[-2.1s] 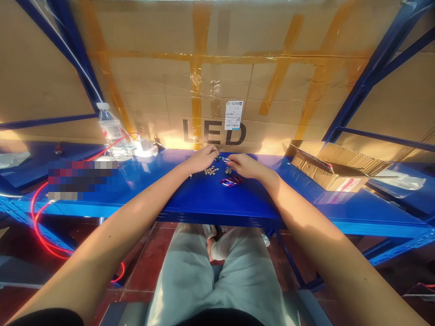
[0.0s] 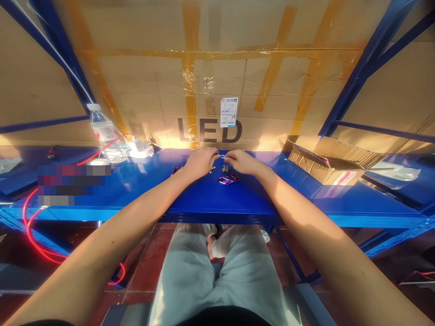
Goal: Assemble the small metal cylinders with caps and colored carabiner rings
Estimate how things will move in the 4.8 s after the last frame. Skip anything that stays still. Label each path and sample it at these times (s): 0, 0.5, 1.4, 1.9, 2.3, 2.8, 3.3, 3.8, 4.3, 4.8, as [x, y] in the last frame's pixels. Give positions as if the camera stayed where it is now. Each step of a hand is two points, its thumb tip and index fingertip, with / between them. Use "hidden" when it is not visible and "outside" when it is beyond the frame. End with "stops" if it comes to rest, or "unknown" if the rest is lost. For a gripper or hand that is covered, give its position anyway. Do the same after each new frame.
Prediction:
left hand: [217, 155]/[218, 157] [213, 155]/[220, 154] [196, 131]/[219, 140] [197, 132]/[218, 139] stops
right hand: [224, 159]/[231, 164] [224, 163]/[223, 162] [219, 162]/[221, 165] [219, 161]/[220, 165] [219, 160]/[219, 164] [218, 160]/[218, 162] [219, 161]/[221, 163] [221, 159]/[218, 161] [221, 159]/[222, 162] [221, 159]/[221, 162]

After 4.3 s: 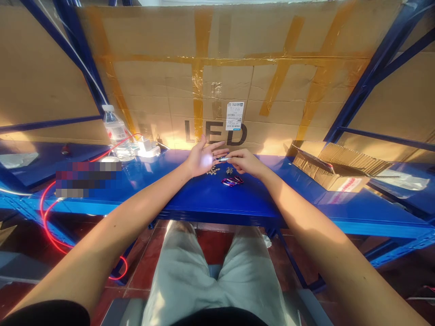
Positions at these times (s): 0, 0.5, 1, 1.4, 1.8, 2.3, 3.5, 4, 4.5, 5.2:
silver metal cylinder light: [224, 158] [224, 158] [223, 159] [223, 159] [223, 158] [223, 159] [216, 155] [210, 156] stops
left hand: [207, 134]/[224, 141] [207, 134]/[224, 141] [208, 135]/[225, 141] [214, 135]/[227, 141] [218, 137]/[228, 141] [209, 135]/[226, 141] [209, 155]/[210, 157] [201, 161]/[203, 163] stops
right hand: [225, 161]/[227, 164] [226, 160]/[226, 163] [225, 158]/[227, 164] [226, 157]/[232, 164] [226, 158]/[230, 165] [226, 157]/[231, 164] [223, 157]/[224, 155] [218, 160]/[218, 160] stops

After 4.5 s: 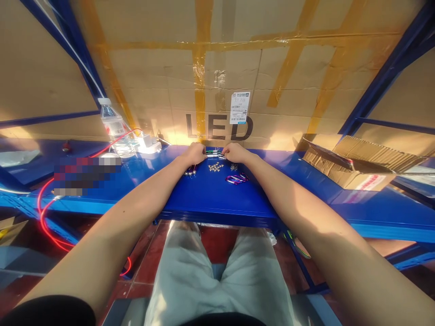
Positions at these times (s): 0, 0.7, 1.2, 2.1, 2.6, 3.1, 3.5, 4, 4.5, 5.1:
purple metal cylinder light: hidden hidden hidden [195, 167] [210, 155] [229, 141] [232, 141] [230, 145] [227, 151] [226, 150]
left hand: [206, 157]/[205, 157] [206, 156]/[206, 156] [214, 156]/[218, 146] [206, 151]/[207, 149] [199, 173]/[205, 162] [227, 150]/[228, 135] [218, 162]/[223, 162] [215, 165]/[217, 165] [212, 165]/[216, 166] [222, 151]/[226, 149]
right hand: [227, 157]/[222, 159] [229, 156]/[222, 156] [224, 156]/[222, 158] [233, 149]/[229, 152] [237, 151]/[236, 154] [224, 148]/[226, 148] [228, 149]/[230, 145] [227, 153]/[228, 149] [225, 158]/[227, 156] [227, 159]/[225, 157]

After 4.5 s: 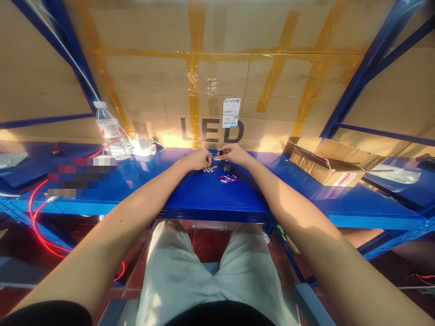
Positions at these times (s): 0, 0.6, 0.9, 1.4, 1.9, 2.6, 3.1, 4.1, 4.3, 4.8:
left hand: [206, 167]/[209, 167] [215, 153]/[219, 151] [217, 154]/[222, 152] [217, 155]/[221, 153] [209, 162]/[214, 162] [211, 163]/[214, 163] [213, 161]/[215, 164] [218, 155]/[220, 156] [218, 155]/[221, 155] [215, 154]/[222, 153]
right hand: [218, 159]/[220, 157] [220, 160]/[218, 159] [221, 159]/[216, 156] [220, 158]/[216, 155] [223, 161]/[218, 160] [226, 158]/[223, 157] stops

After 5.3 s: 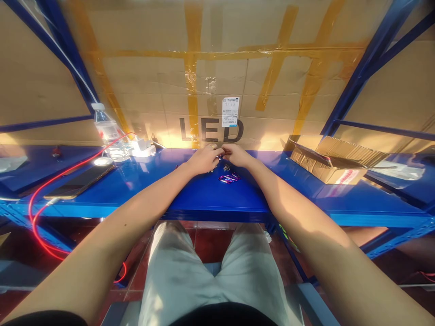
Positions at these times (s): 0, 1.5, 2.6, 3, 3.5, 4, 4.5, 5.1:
left hand: [216, 158]/[224, 155] [205, 167]/[208, 165] [209, 161]/[209, 162] [218, 157]/[221, 157] [216, 157]/[220, 157] [208, 154]/[213, 155] [201, 168]/[204, 168] [200, 167]/[203, 168]
right hand: [226, 158]/[224, 155] [218, 162]/[216, 159] [221, 161]/[218, 158] [221, 160]/[222, 157] [221, 160]/[221, 156] [220, 160]/[220, 156] [216, 161]/[219, 155] [217, 162]/[219, 156]

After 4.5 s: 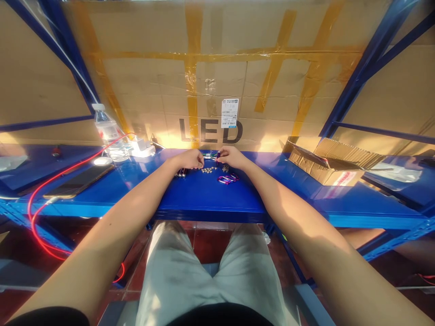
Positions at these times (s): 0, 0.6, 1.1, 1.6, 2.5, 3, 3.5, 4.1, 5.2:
purple metal cylinder light: [219, 155] [218, 156] [219, 157] [218, 156] [219, 156] [219, 155] [214, 157] [206, 153] [213, 148]
small metal end cap: hidden hidden hidden hidden hidden hidden hidden [223, 165] [218, 146]
left hand: [200, 168]/[203, 169] [199, 168]/[202, 169] [198, 168]/[198, 166] [195, 167]/[198, 167] [208, 159]/[211, 159] [206, 163]/[207, 163] [214, 153]/[214, 151] [208, 148]/[210, 144] [214, 152]/[217, 150]
right hand: [215, 162]/[218, 156] [216, 163]/[218, 156] [216, 163]/[218, 157] [217, 162]/[218, 156] [218, 164]/[218, 158] [217, 164]/[219, 157] [212, 160]/[214, 154] [226, 167]/[223, 167] [218, 148]/[218, 148]

